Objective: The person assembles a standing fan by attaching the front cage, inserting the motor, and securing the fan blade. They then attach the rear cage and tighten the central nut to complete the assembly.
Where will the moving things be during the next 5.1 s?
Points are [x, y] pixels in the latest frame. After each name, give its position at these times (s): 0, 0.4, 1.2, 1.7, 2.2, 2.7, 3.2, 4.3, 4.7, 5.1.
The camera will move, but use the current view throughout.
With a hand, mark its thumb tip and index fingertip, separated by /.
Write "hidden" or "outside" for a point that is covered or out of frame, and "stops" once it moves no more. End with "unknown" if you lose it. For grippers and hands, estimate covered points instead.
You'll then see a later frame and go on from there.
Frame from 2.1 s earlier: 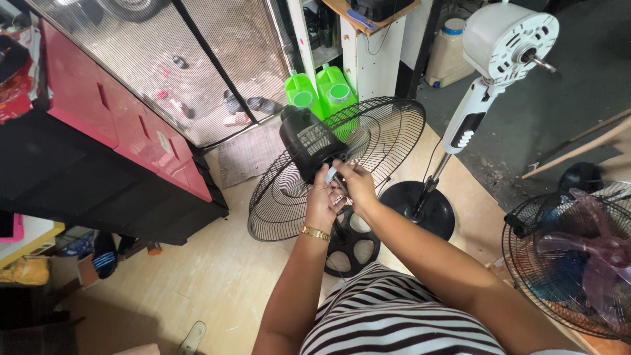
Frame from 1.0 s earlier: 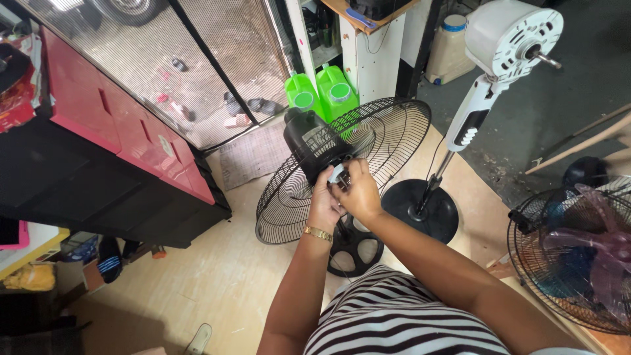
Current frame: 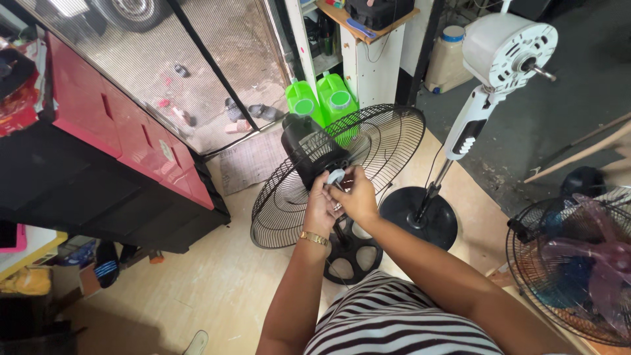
light gray plastic lock nut: [336, 177] [334, 177] [332, 179] [335, 176] [335, 178] [335, 173] [350, 198] [359, 190] [341, 189] [338, 181]
right hand: [331, 187]/[347, 173] [328, 188]/[346, 168] [333, 172]/[342, 176] [327, 187]/[345, 173] [329, 189]/[345, 170] [328, 185]/[345, 169] [344, 208]/[356, 183] [347, 199]/[364, 171] [334, 199]/[351, 180] [332, 193]/[349, 172]

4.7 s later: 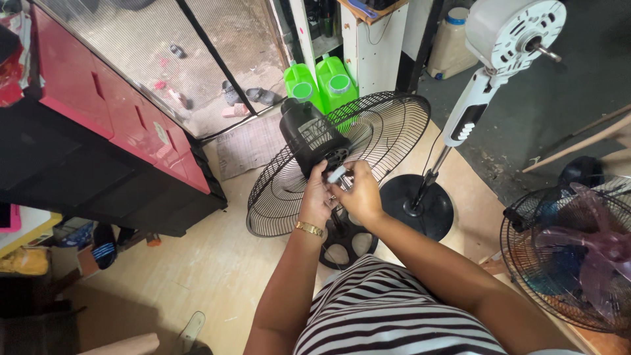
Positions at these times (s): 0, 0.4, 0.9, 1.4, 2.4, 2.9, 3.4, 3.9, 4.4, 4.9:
light gray plastic lock nut: [337, 175] [335, 167] [334, 165] [334, 163] [332, 163] [331, 161] [326, 163] [329, 160] [324, 162] [331, 164]
right hand: [331, 185]/[348, 167] [329, 179]/[346, 158] [332, 165]/[343, 160] [329, 168]/[342, 162] [325, 172]/[343, 157] [330, 160]/[335, 163] [329, 158]/[337, 158] [322, 171]/[341, 155] [332, 154]/[333, 164] [328, 174]/[342, 152]

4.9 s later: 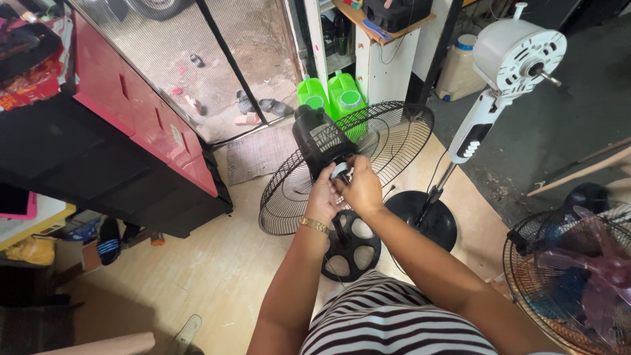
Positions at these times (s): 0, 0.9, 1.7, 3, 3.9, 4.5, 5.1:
left hand: [331, 165]/[340, 173] [325, 169]/[344, 173] [319, 162]/[327, 179] [325, 163]/[342, 171] [317, 160]/[337, 160] [319, 166]/[339, 176] [317, 163]/[338, 170]
right hand: [337, 180]/[352, 160] [341, 165]/[345, 170] [327, 176]/[345, 154] [340, 174]/[346, 178] [338, 181]/[344, 175] [338, 182]/[343, 179] [332, 160]/[354, 157]

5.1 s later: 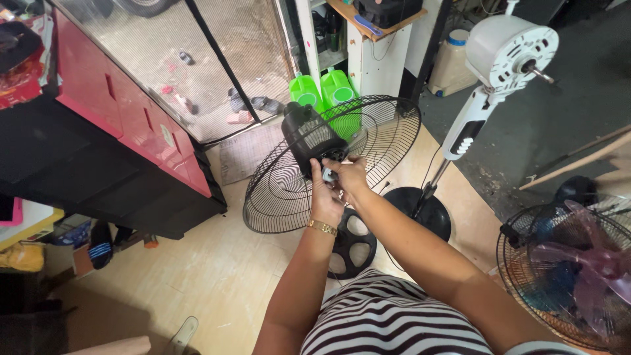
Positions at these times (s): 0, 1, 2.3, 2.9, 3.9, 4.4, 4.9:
light gray plastic lock nut: [327, 174] [324, 164] [321, 161] [326, 158] [325, 159] [323, 161] [327, 164]
left hand: [311, 163]/[333, 169] [307, 156]/[330, 156] [306, 153]/[328, 153] [308, 153]/[324, 166] stops
right hand: [326, 160]/[348, 157] [321, 172]/[338, 160] [324, 173]/[328, 152] [319, 167]/[339, 155] [320, 172]/[340, 157] [329, 154]/[329, 169] [318, 173]/[339, 153]

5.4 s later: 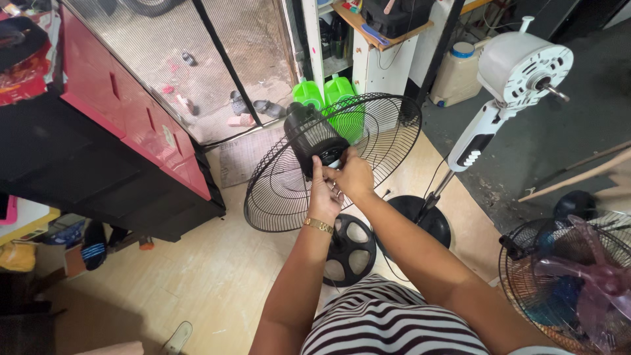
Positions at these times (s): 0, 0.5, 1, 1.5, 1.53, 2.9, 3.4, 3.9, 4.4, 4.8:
left hand: [312, 160]/[329, 175] [311, 160]/[330, 171] [312, 158]/[330, 167] [310, 160]/[329, 169] [310, 160]/[329, 169] [311, 159]/[325, 176] [312, 159]/[336, 159] [313, 161]/[333, 164] [310, 156]/[327, 173] [312, 159]/[332, 166]
right hand: [321, 172]/[346, 161] [323, 160]/[341, 168] [323, 175]/[339, 157] [323, 167]/[340, 160] [324, 166]/[338, 161] [323, 175]/[342, 155] [325, 177]/[338, 155] [324, 175]/[342, 157] [330, 159]/[333, 166] [323, 172]/[344, 159]

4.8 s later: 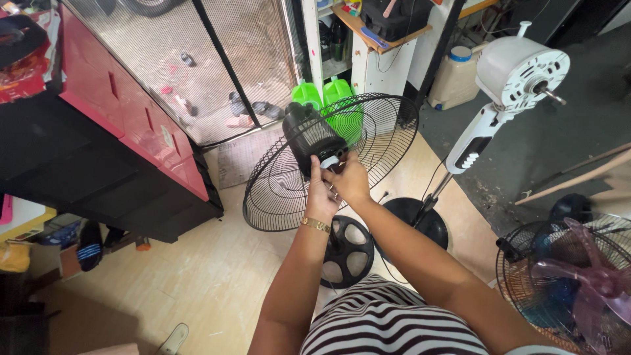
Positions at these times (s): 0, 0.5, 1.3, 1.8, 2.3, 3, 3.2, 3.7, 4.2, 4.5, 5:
black wire rear fan cage: [330, 163] [330, 163] [333, 167] [343, 179] [341, 179] [339, 181] [347, 177] [374, 186] [453, 219] [550, 174] [577, 86]
light gray plastic lock nut: [329, 163] [326, 167] [337, 168] [349, 194] [347, 200] [356, 191] [356, 175] [380, 180] [494, 210] [622, 171] outside
left hand: [312, 159]/[331, 167] [311, 160]/[328, 165] [314, 164]/[332, 175] [324, 174]/[342, 183] [322, 174]/[345, 187] [321, 178]/[341, 187] [332, 176]/[346, 168] [352, 186]/[369, 175] [435, 217]/[448, 202] [483, 185]/[471, 188] [517, 111]/[500, 119]
right hand: [323, 173]/[343, 160] [331, 159]/[335, 172] [331, 174]/[343, 163] [353, 186]/[347, 182] [356, 187]/[348, 189] [356, 180]/[358, 174] [359, 152]/[350, 150] [386, 151]/[371, 162] [513, 178]/[486, 181] outside outside

